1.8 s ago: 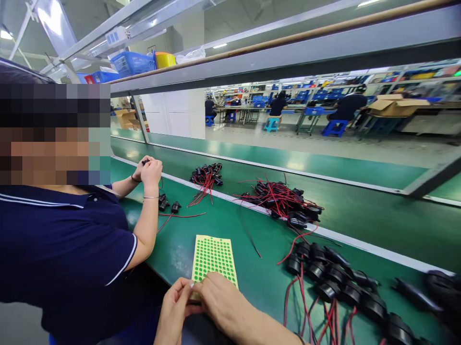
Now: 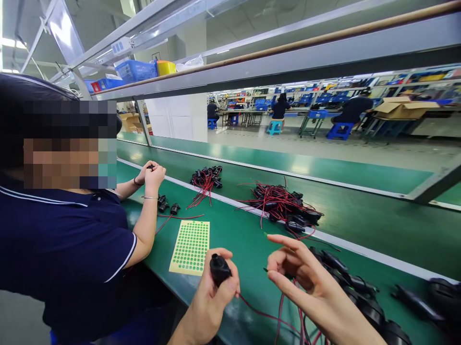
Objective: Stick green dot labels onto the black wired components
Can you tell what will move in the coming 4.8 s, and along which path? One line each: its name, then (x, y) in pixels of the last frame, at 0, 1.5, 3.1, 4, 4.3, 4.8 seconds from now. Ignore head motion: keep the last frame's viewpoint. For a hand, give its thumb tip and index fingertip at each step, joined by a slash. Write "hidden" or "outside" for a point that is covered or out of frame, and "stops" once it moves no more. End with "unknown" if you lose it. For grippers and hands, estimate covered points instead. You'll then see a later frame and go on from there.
black component with red wires: (220, 269) (252, 305) hidden (237, 287) (244, 293) (244, 301)
green dot label: (266, 270) hidden hidden (242, 288) (251, 300) hidden
green dot label: (265, 235) hidden hidden hidden hidden (241, 261)
left hand: (227, 276)/(233, 263) (263, 321)/(261, 297) unknown
right hand: (270, 263)/(266, 240) (270, 307)/(253, 272) unknown

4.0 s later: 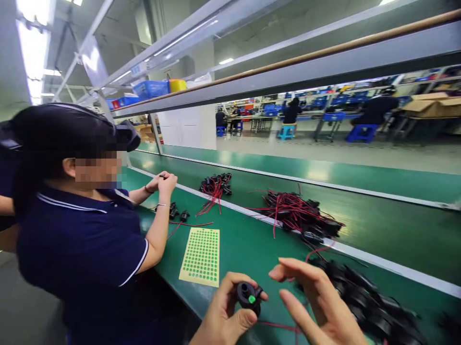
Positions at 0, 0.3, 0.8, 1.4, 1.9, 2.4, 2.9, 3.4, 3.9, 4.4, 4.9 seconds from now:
black component with red wires: (248, 297) (255, 303) (255, 313) (283, 304) (379, 305) hidden hidden hidden hidden hidden hidden
black component with red wires: hidden hidden hidden hidden hidden (323, 221) (251, 246) (226, 254) (232, 270) (245, 306) (253, 305)
green dot label: (252, 299) (262, 312) hidden hidden hidden hidden hidden hidden hidden hidden hidden
green dot label: hidden hidden (251, 270) hidden hidden hidden hidden (265, 264) (275, 273) (273, 292) hidden
left hand: (256, 321)/(256, 290) (270, 334)/(264, 295) (265, 328)/(260, 296) (274, 320)/(255, 274) (179, 169)/(186, 172) (169, 165)/(171, 176) (246, 248)/(266, 259) (221, 250)/(234, 251) (233, 271)/(246, 263) (257, 310)/(246, 298) (255, 311)/(260, 298)
right hand: (281, 289)/(274, 266) (274, 295)/(263, 268) (265, 318)/(252, 275) (292, 304)/(293, 259) (357, 279)/(362, 281) (313, 220)/(316, 215) (276, 252)/(263, 230) (269, 261)/(267, 271) (271, 262)/(279, 282) (266, 280)/(279, 301) (266, 297)/(274, 311)

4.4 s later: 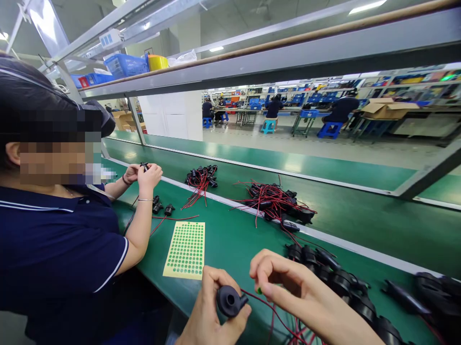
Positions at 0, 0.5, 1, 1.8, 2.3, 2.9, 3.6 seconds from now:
black component with red wires: (230, 302) (238, 301) (243, 304) (246, 310) (246, 319) (237, 312) (232, 304)
green dot label: (259, 289) hidden hidden hidden hidden (243, 317) (236, 306)
left hand: (242, 305)/(232, 293) (240, 305)/(245, 293) (249, 308)/(250, 297) (252, 313)/(254, 306) (255, 327)/(254, 311) (256, 342)/(244, 319) (244, 338)/(238, 315)
right hand: (253, 278)/(265, 297) (252, 293)/(260, 309) (257, 305)/(264, 319) (263, 309)/(270, 324) (260, 326)/(259, 303) (254, 329)/(252, 330) (255, 314)/(252, 316)

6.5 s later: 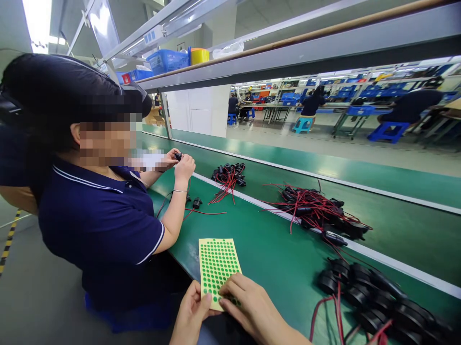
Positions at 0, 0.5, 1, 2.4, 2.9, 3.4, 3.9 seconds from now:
yellow sheet of green dot labels: (220, 270) (224, 267) (226, 262) (214, 247) stops
black component with red wires: hidden hidden hidden hidden (345, 221) (242, 227) (285, 283)
left hand: (212, 291)/(211, 299) (219, 287)/(214, 299) (226, 230)/(212, 238) (204, 162)/(198, 167) (259, 200)/(257, 206) (234, 224)/(247, 222) (304, 302)/(292, 273)
right hand: (223, 298)/(221, 300) (227, 294)/(227, 300) (222, 292)/(216, 294) (337, 203)/(334, 194) (367, 150)/(364, 111) unknown

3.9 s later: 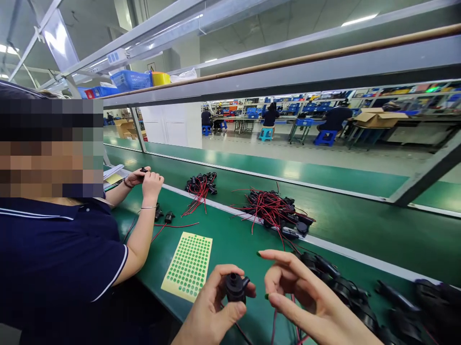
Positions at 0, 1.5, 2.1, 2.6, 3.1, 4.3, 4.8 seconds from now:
black component with red wires: (235, 288) (248, 307) (257, 314) (259, 317) (254, 320) hidden (256, 327)
green dot label: (267, 297) (273, 311) hidden hidden hidden hidden (259, 324)
green dot label: (259, 254) (265, 262) hidden hidden hidden hidden hidden
left hand: (246, 304)/(243, 277) (261, 319)/(252, 295) (265, 323)/(260, 297) (267, 325)/(262, 300) (213, 256)/(207, 259) unknown
right hand: (265, 284)/(257, 258) (272, 294)/(263, 269) (275, 310)/(261, 280) (279, 316)/(262, 289) (273, 321)/(256, 295) unknown

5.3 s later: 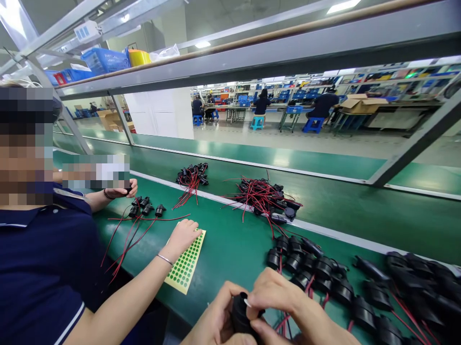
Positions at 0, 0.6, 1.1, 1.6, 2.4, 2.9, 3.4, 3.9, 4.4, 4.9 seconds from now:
black component with red wires: (244, 315) (239, 305) (245, 317) (246, 308) hidden hidden hidden hidden hidden hidden
black component with red wires: hidden hidden hidden hidden (292, 206) (303, 184) (245, 278) (235, 264) (244, 292) (246, 294)
green dot label: hidden (249, 254) (241, 271) (231, 278) hidden hidden hidden hidden (259, 267) (263, 270)
left hand: (259, 327)/(253, 299) (252, 321)/(247, 288) (254, 335)/(254, 299) (244, 319)/(238, 280) (131, 190)/(132, 191) (134, 184)/(141, 198) (237, 261)/(236, 284) (233, 271)/(239, 261) (246, 305)/(248, 275) (249, 311)/(252, 277)
right hand: (256, 311)/(243, 305) (255, 295)/(249, 258) (256, 337)/(244, 287) (259, 333)/(235, 287) (303, 222)/(305, 218) (292, 190)/(291, 175) (262, 280)/(228, 273) (271, 286)/(254, 267) (264, 269)/(259, 271) (269, 264)/(267, 274)

